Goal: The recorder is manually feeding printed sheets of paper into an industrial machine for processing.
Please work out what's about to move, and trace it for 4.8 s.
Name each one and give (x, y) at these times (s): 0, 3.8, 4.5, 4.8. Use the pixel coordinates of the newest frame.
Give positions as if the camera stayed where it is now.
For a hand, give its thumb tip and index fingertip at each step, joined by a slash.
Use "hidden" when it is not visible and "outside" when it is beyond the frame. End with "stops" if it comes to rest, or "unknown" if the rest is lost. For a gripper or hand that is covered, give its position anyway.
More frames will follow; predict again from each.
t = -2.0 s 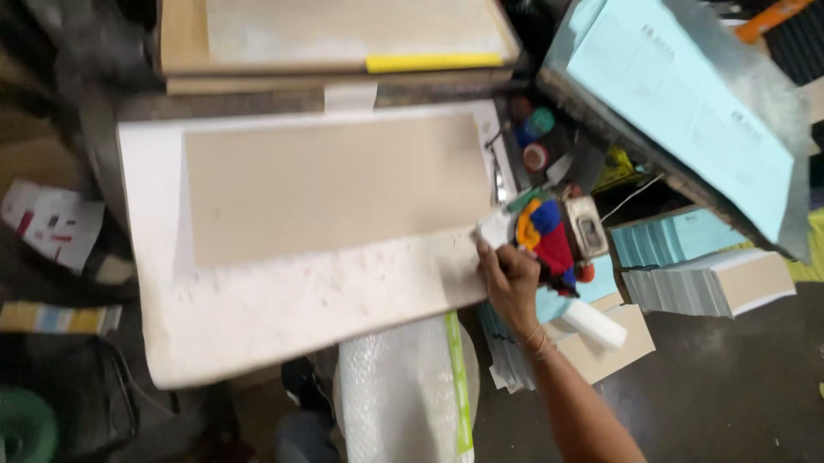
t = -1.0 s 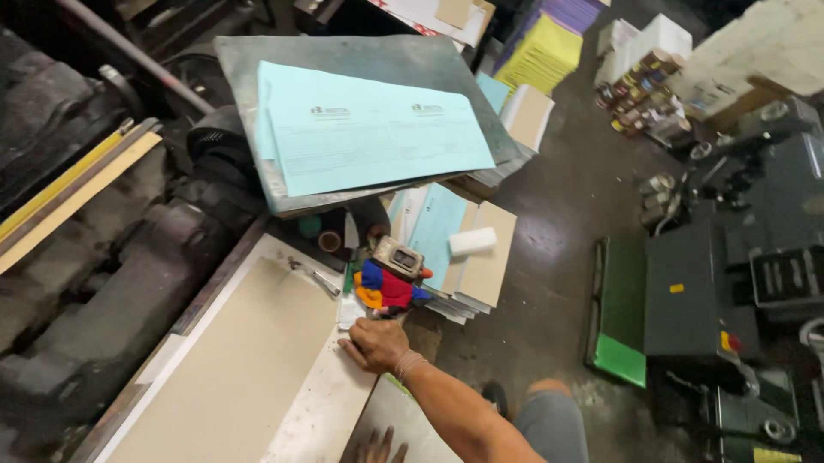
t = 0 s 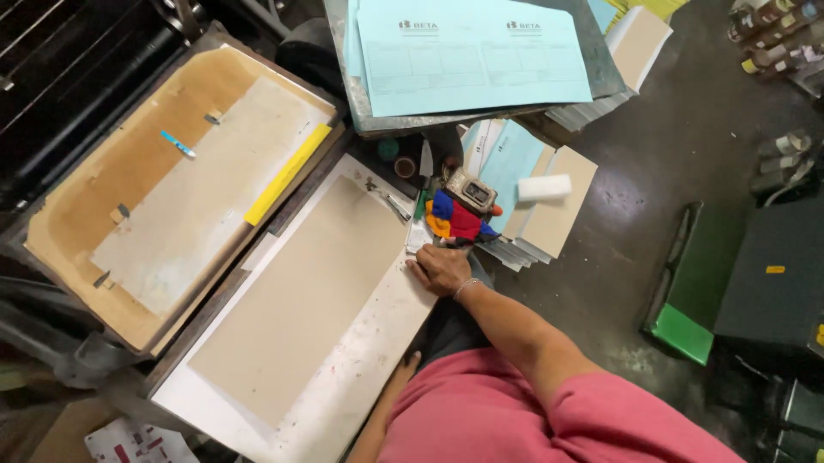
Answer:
left hand: (416, 350)/(406, 337) (392, 362)/(393, 358) (323, 365)/(265, 374) (298, 363)/(238, 387)
right hand: (409, 266)/(423, 267) (475, 246)/(479, 242) (576, 79)/(605, 62) (529, 115)/(551, 84)

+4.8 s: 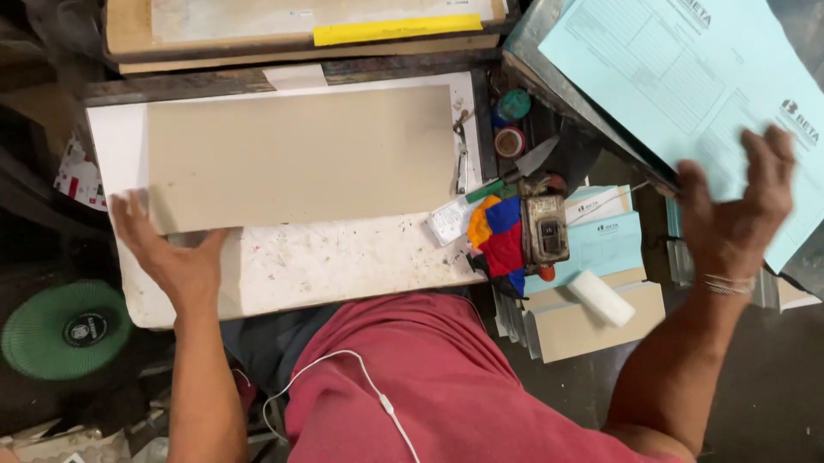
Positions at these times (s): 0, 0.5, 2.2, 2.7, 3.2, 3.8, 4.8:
beige cardboard sheet: (301, 158) (306, 166) (291, 178) (291, 178) (291, 178) (291, 178) hidden
light blue printed form: (702, 109) (702, 109) (349, 17) (334, 60) (317, 106) (298, 160) (298, 160)
light blue printed form: hidden hidden (669, 128) (669, 128) (695, 152) (690, 129) (645, 113)
left hand: (238, 228)/(159, 196) (267, 229)/(243, 206) unknown
right hand: (695, 167)/(761, 150) (492, 195)/(497, 172) (486, 60)/(482, 54) (543, 164)/(570, 115) (610, 170)/(626, 151) (629, 179)/(648, 156) (671, 204)/(687, 190)

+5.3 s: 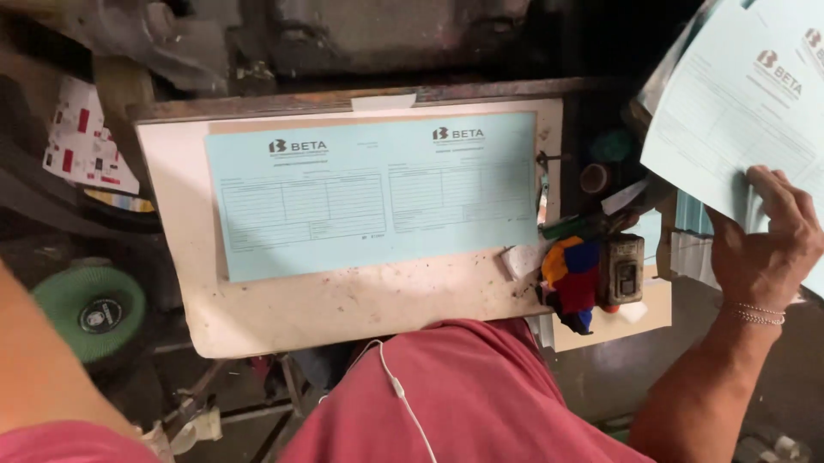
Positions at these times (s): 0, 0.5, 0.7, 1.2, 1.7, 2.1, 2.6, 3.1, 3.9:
light blue printed form: (747, 129) (748, 123) (737, 100) (760, 110) (799, 136) (781, 140) (781, 140) (781, 140) (790, 140)
metal tweezers: (542, 195) (542, 195) (542, 195) (542, 195) (542, 195) (542, 195) (542, 195) (545, 173) hidden
right hand: (706, 208)/(752, 183) (730, 200)/(748, 168) (721, 191)/(750, 160) (725, 196)/(764, 170) (707, 177)/(741, 145) (663, 199)/(683, 177) (495, 240)/(501, 232) (541, 184)/(554, 175) (673, 171)/(724, 127)

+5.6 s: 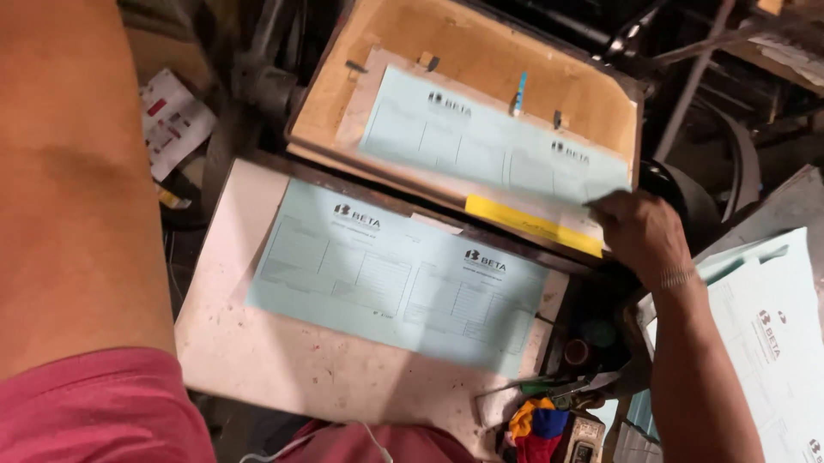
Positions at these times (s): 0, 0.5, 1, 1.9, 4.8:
light blue printed form: (496, 148) (576, 128) (522, 123) (435, 116) (481, 299)
light blue printed form: (766, 360) (766, 360) (730, 319) (558, 175) hidden
right hand: (596, 213)/(595, 205) (580, 246)/(600, 196) (661, 322)/(699, 304) (660, 309)/(653, 311) (475, 393)/(486, 358)

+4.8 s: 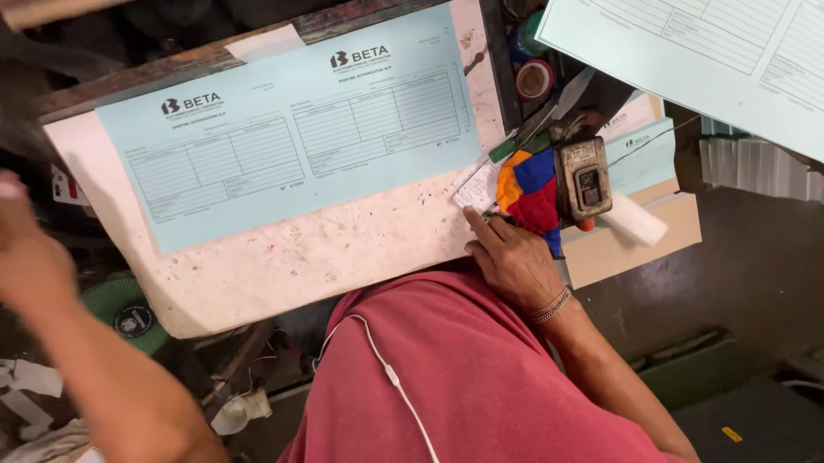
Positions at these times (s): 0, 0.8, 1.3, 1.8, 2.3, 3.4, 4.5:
light blue printed form: hidden hidden hidden outside (215, 94) (322, 79) (322, 79)
light blue printed form: (708, 51) (708, 51) (708, 51) (708, 51) (708, 51) (711, 9) (729, 35)
left hand: (30, 201)/(36, 195) (191, 188)/(113, 160) unknown
right hand: (469, 249)/(466, 210) (471, 250)/(473, 199) (474, 253)/(480, 200) (480, 245)/(478, 201) (598, 114)/(667, 43) (691, 69)/(703, 42) (673, 93)/(653, 71)

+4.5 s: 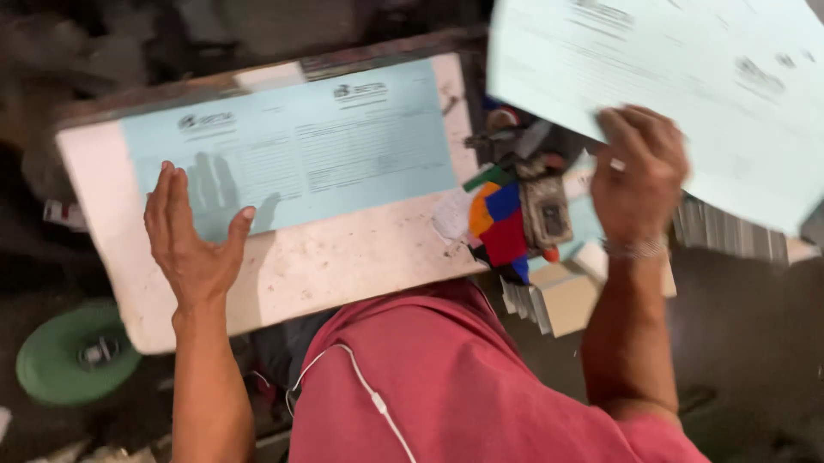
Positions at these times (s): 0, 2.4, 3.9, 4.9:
light blue printed form: (650, 90) hidden (278, 180) (257, 179)
light blue printed form: hidden (666, 114) outside hidden
light blue printed form: hidden hidden (674, 93) (644, 133)
left hand: (254, 214)/(179, 171) (35, 236)/(18, 235) (180, 247)/(186, 211) (298, 211)/(244, 149)
right hand: (622, 133)/(602, 115) (601, 150)/(619, 116) (430, 1)/outside (557, 159)/(587, 127)

